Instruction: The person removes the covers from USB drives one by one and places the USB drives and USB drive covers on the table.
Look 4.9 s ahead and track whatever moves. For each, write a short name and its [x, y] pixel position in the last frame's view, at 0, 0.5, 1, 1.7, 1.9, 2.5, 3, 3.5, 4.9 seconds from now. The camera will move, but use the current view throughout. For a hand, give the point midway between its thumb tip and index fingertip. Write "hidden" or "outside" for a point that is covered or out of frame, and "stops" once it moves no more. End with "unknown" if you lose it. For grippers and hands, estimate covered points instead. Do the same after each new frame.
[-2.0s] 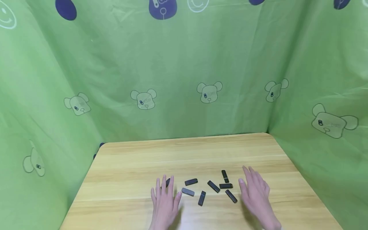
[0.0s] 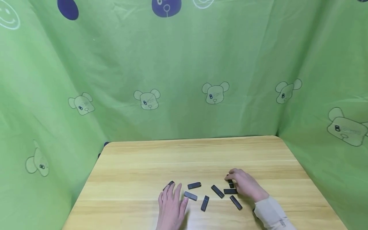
black USB drive: [230, 181] [232, 181] [230, 180] [226, 169] [225, 168] [218, 169] [210, 176] [202, 182] [202, 195]
small black USB cover: [232, 186] [226, 184] [226, 179] [220, 167] [218, 165] [212, 166] [203, 172] [193, 177] hidden
left hand: [192, 189] [192, 190] [191, 189] [192, 185] [194, 183] [204, 174] [207, 173] [205, 176] unknown
right hand: [240, 180] [238, 181] [238, 180] [232, 169] [231, 167] [224, 169] [216, 174] [208, 181] [210, 195]

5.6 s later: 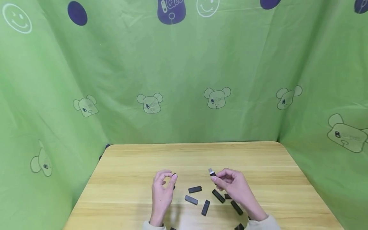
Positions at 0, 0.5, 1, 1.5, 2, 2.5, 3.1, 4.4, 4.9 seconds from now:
black USB drive: [213, 175] [225, 163] [235, 157] [240, 158] [242, 160] stops
small black USB cover: [174, 174] [174, 178] [174, 179] [173, 180] [171, 180] [170, 180] [170, 179] [168, 165] [164, 162]
left hand: [185, 175] [186, 178] [185, 178] [185, 178] [182, 176] [181, 179] [181, 177] [179, 165] [175, 162]
right hand: [222, 178] [233, 164] [243, 157] [248, 157] [251, 160] [251, 160] [251, 161] [250, 155] [242, 157]

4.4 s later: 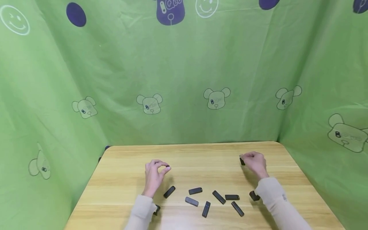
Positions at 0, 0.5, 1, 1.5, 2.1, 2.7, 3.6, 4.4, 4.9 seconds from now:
small black USB cover: [168, 166] [164, 163] stops
left hand: [179, 166] [175, 163] [174, 161] [174, 162] [174, 162] [173, 161] [173, 160] [183, 185] [186, 190]
right hand: [250, 156] [242, 158] [238, 169] [235, 180] [235, 183] [237, 183] [244, 179] [247, 190] [248, 199]

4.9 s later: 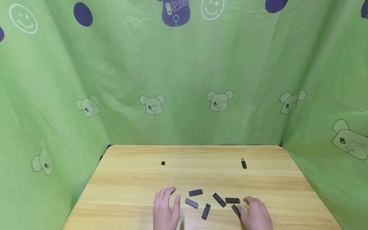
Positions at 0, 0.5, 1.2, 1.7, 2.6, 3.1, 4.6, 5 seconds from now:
black USB drive: [237, 212] [237, 212] [243, 209] [239, 200] [220, 181] [212, 184] [202, 198] [204, 193]
small black USB cover: [234, 207] [234, 207] [238, 204] [235, 194] [215, 176] [207, 179] hidden [178, 173]
left hand: [187, 191] [187, 193] [193, 192] [200, 189] [207, 181] [210, 178] unknown
right hand: [249, 202] [247, 212] [250, 211] [247, 200] [227, 184] [219, 185] [209, 202] [212, 198]

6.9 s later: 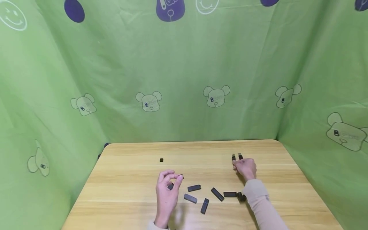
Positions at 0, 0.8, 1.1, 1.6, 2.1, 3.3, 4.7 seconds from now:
small black USB cover: [181, 176] [181, 176] [181, 176] [179, 174] [174, 166] [172, 159] [171, 161]
left hand: [191, 176] [191, 176] [190, 176] [189, 175] [183, 168] [181, 158] [180, 160]
right hand: [242, 163] [243, 162] [243, 162] [242, 156] [239, 152] [235, 179] [236, 187]

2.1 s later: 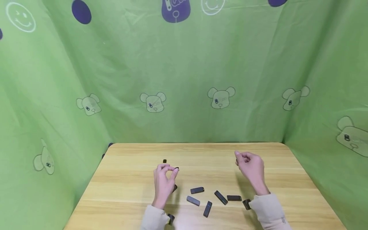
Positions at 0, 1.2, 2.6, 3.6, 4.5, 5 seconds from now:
small black USB cover: [177, 168] [175, 160] [174, 162] hidden [175, 162] [175, 162]
left hand: [186, 170] [185, 160] [183, 162] [184, 157] [186, 175] [187, 181]
right hand: [244, 154] [240, 183] [240, 191] [246, 183] [237, 184] [231, 188]

